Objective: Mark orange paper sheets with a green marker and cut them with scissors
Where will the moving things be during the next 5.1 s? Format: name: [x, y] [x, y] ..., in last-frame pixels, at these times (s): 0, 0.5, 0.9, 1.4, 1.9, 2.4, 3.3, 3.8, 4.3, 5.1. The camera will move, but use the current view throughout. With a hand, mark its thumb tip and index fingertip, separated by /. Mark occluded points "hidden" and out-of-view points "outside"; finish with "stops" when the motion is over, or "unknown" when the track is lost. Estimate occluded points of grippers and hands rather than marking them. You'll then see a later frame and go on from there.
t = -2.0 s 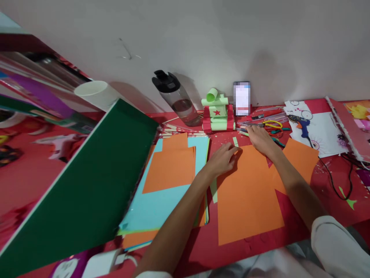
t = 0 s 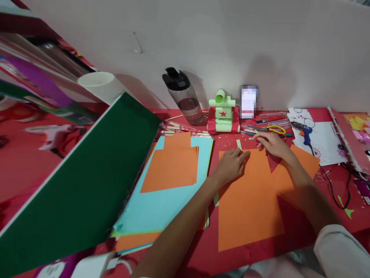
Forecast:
green marker: hidden [258, 146] [264, 148] [262, 150] [262, 150] [262, 150] stops
right hand: [257, 139]/[252, 141] [257, 145]/[256, 145] [255, 146]/[251, 149] [253, 150]/[254, 151] [253, 150]/[254, 151] [254, 152]/[254, 153] [255, 155]/[256, 155] [255, 155]/[256, 156] stops

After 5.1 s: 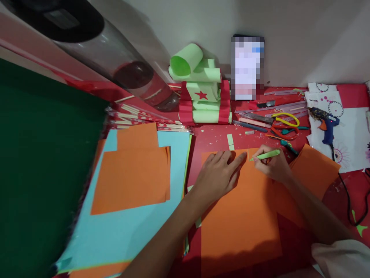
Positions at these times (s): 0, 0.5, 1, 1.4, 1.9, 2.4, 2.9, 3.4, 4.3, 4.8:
green marker: [267, 155] [266, 156] [266, 157] [271, 153] [275, 157] [270, 166] [269, 167] [269, 169] [270, 171] [270, 172]
left hand: [235, 167]/[244, 156] [236, 167]/[244, 156] [236, 167]/[244, 156] [242, 168]/[244, 155] [242, 168]/[242, 160] [241, 167]/[246, 165] stops
right hand: [256, 162]/[255, 162] [256, 163]/[255, 164] [256, 163]/[254, 164] [256, 157]/[256, 158] [262, 158]/[257, 157] [259, 166]/[259, 166] [259, 168]/[258, 168] [259, 169]/[259, 170] [258, 173]/[260, 174] [260, 174]/[260, 175]

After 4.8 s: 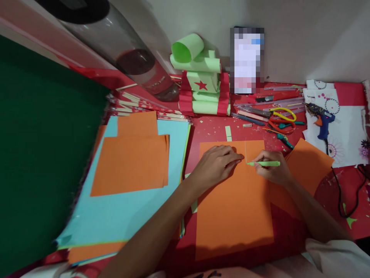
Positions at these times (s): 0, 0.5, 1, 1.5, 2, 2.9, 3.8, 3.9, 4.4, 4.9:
green marker: [265, 164] [265, 164] [265, 165] [265, 166] [265, 166] [266, 172] [266, 172] stops
right hand: [255, 166]/[255, 166] [256, 167]/[256, 168] [256, 168]/[257, 169] [257, 169]/[257, 170] [255, 168]/[257, 170] [255, 172]/[255, 171] [257, 173]/[256, 174] [257, 174]/[256, 174] [257, 175]/[256, 176] [257, 176]/[257, 177]

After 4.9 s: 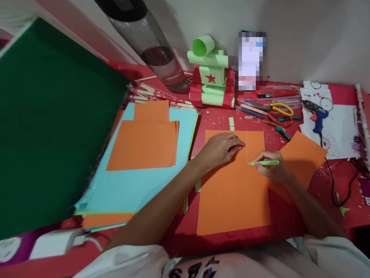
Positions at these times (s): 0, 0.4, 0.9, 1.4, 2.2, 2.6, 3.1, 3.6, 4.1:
green marker: [265, 163] [265, 164] [265, 165] [265, 166] [265, 168] [265, 169] [270, 163] [259, 160] [253, 159]
left hand: [238, 146]/[243, 147] [238, 145]/[243, 147] [238, 146]/[243, 146] [238, 146]/[243, 146] [239, 146]/[243, 146] [239, 146]/[243, 146] [238, 146]/[243, 146] [234, 144]/[241, 145] [224, 138]/[225, 129]
right hand: [256, 164]/[256, 165] [256, 165]/[256, 167] [256, 166]/[257, 169] [257, 168]/[257, 170] [257, 171]/[256, 174] [258, 173]/[256, 175] [258, 165]/[256, 165] [252, 164]/[242, 158] [247, 162]/[242, 160]

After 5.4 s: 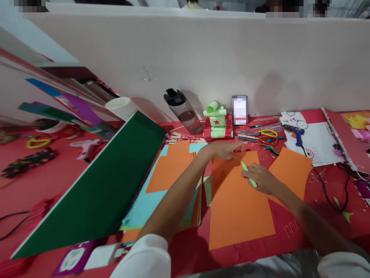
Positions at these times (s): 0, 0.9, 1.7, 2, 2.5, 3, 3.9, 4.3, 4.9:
green marker: [249, 175] [282, 157] [252, 171] [252, 171] [250, 170] [257, 162] stops
large orange paper sheet: [240, 197] [245, 170] [245, 167] [244, 166] [242, 168] [241, 168] stops
left hand: [233, 158]/[241, 153] [220, 161]/[221, 161] [219, 174]/[222, 169] [216, 176]/[220, 171] [219, 178]/[227, 172] [241, 171]/[243, 169] [238, 174]/[243, 171] stops
right hand: [249, 178]/[242, 177] [273, 158]/[267, 153] [253, 175]/[244, 173] [253, 174]/[244, 172] [250, 174]/[242, 172] [251, 164]/[245, 162] [248, 159]/[250, 161] stops

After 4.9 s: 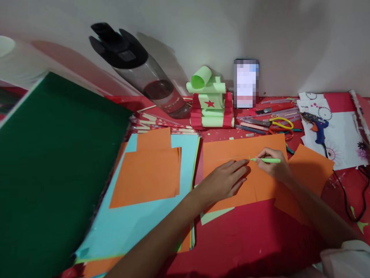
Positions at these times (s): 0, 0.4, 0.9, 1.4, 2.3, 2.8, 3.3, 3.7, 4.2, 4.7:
green marker: [267, 160] [267, 161] [267, 162] [267, 162] [271, 158] [269, 167] [269, 167] [269, 169] stops
right hand: [256, 161]/[259, 162] [255, 162]/[259, 164] [256, 164]/[259, 165] [256, 164]/[259, 165] [259, 159]/[261, 162] [259, 168]/[259, 168] [258, 169]/[259, 169] [259, 171]/[259, 172] [259, 173]/[261, 173] [260, 175]/[262, 176]

